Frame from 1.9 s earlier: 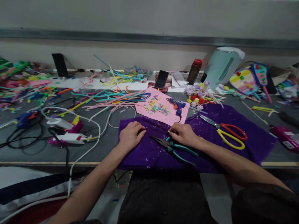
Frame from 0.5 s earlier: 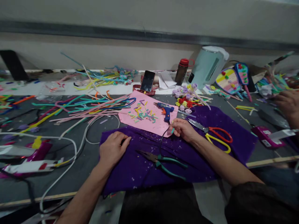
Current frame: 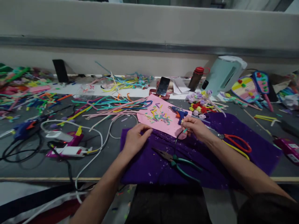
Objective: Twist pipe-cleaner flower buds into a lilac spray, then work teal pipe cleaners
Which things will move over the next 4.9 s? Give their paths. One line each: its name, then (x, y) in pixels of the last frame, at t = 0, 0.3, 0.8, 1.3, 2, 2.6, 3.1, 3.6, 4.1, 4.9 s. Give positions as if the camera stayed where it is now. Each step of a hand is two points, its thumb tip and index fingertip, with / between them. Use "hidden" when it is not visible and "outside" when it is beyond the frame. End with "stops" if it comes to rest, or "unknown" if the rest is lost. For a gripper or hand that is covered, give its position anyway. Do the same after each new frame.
short teal pipe-cleaner piece: (185, 131) (162, 122) (158, 120) (166, 115) (167, 113) (163, 117) (164, 117) (158, 121) stops
left hand: (152, 131)/(153, 131) (163, 123)/(162, 121) (155, 121)/(155, 121) (154, 121)/(156, 120) (150, 121)/(152, 118) (156, 124)/(157, 118) (152, 122)/(152, 118) (158, 125)/(158, 122) (158, 125)/(160, 126) (159, 123)/(159, 127)
right hand: (183, 125)/(184, 126) (161, 124)/(163, 125) (163, 122)/(159, 121) (169, 116)/(165, 115) (170, 114)/(166, 113) (167, 117)/(163, 115) (167, 120)/(164, 121) (159, 123)/(160, 125) (160, 124)/(162, 127) (159, 126)/(158, 122)

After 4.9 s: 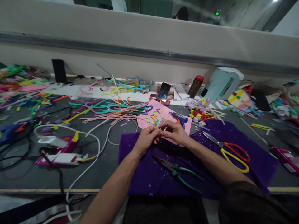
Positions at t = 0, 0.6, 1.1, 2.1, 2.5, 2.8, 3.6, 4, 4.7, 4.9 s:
bunch of long teal pipe cleaners: (103, 106) (103, 106) (103, 106) (103, 106) (105, 108) (109, 97) (101, 97) (102, 113) (119, 100) (122, 107)
left hand: (161, 130)/(161, 134) (160, 130)/(161, 131) (150, 126)/(148, 119) (143, 129)/(132, 119) (144, 131)/(137, 121) (144, 131)/(139, 124) (145, 131)/(142, 126) stops
right hand: (161, 133)/(159, 129) (173, 115)/(173, 117) (171, 101)/(174, 102) (131, 114)/(129, 114) (121, 111)/(124, 109) (120, 100)/(120, 100) (108, 103)/(113, 103) (114, 118)/(116, 116) (132, 106)/(135, 106) (138, 110)/(138, 109)

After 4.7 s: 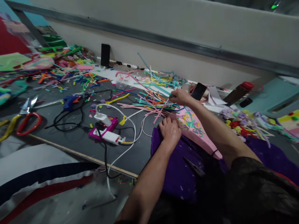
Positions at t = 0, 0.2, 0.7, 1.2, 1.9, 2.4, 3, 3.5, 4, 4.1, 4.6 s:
bunch of long teal pipe cleaners: (158, 91) (158, 98) (165, 83) (164, 71) (164, 91) (170, 77) (168, 91) (175, 76) (179, 61) (170, 81) (153, 102)
bent orange pipe cleaner: hidden hidden (152, 93) (152, 93) (158, 91) (162, 89) (154, 86) (149, 89) (152, 40) (152, 56) (149, 94)
right hand: (170, 100)/(171, 100) (173, 105)/(172, 104) (176, 91)/(177, 91) (179, 91)/(180, 89) (174, 97)/(175, 97) (177, 89)/(178, 91) (180, 97)/(181, 96) (191, 85)/(193, 86) (190, 88)/(190, 89) (182, 99)/(182, 98) (169, 107)/(169, 105)

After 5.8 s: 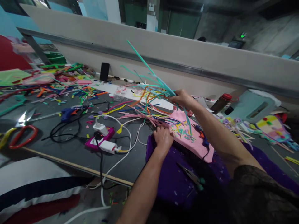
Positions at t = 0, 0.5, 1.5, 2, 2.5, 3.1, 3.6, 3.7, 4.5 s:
bunch of long teal pipe cleaners: (164, 87) (171, 92) (170, 124) (185, 127) (192, 127) (174, 135) (176, 140) (172, 138) (156, 133)
bent orange pipe cleaner: (144, 93) (149, 86) (160, 130) (157, 125) (162, 128) (166, 137) stops
left hand: (172, 133)/(168, 129) (173, 129)/(173, 126) (164, 121)/(166, 124) (163, 123)/(165, 126) (163, 122)/(156, 123) (164, 120)/(165, 120) (159, 119)/(163, 120) (157, 119)/(161, 120) (153, 116)/(157, 119)
right hand: (170, 100)/(172, 102) (169, 102)/(172, 104) (167, 127)/(168, 130) (181, 128)/(177, 131) (189, 129)/(184, 133) (177, 145)/(175, 150) (187, 147)/(183, 152) (189, 147)/(187, 153) (163, 129)/(166, 129)

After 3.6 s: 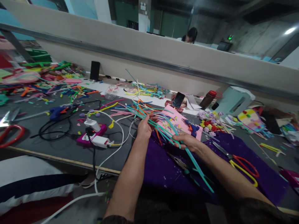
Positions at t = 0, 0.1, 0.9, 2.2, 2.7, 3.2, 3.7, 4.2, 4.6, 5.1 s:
bunch of long teal pipe cleaners: (164, 133) (161, 131) (145, 127) (153, 131) (173, 134) (187, 146) (182, 147) (197, 135) (200, 131) (185, 148)
left hand: (148, 115)/(152, 115) (147, 114)/(151, 115) (142, 111)/(145, 114) (156, 116)/(159, 119) (183, 120)/(186, 122) (199, 139)/(197, 146) (198, 141)/(196, 150) (194, 140)/(192, 147) (189, 134)/(187, 142) (189, 132)/(188, 138)
right hand: (174, 137)/(171, 143) (176, 138)/(174, 143) (154, 124)/(157, 124) unknown

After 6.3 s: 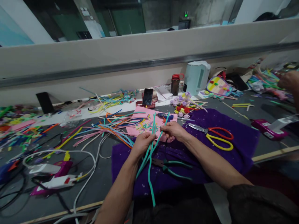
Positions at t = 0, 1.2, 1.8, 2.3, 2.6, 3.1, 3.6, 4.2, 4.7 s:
bunch of long teal pipe cleaners: (149, 148) (142, 145) (148, 158) stops
single long teal pipe cleaner: (156, 143) (161, 137) (152, 148) (150, 151) (147, 135) (150, 133) (149, 151) (145, 140) (153, 134)
left hand: (156, 135)/(156, 140) (141, 129)/(138, 131) (157, 136)/(157, 141) (156, 137)/(158, 137) (152, 134)/(152, 135) (154, 136)/(155, 137) (156, 136)/(156, 138) (148, 131)/(147, 133) (156, 135)/(156, 137)
right hand: (160, 127)/(163, 132) (171, 114)/(170, 119) (163, 126)/(160, 125) (160, 134)/(161, 135) (159, 133)/(158, 133) (158, 137)/(151, 133) (157, 138)/(154, 134) (160, 130)/(161, 132) (158, 133)/(156, 131)

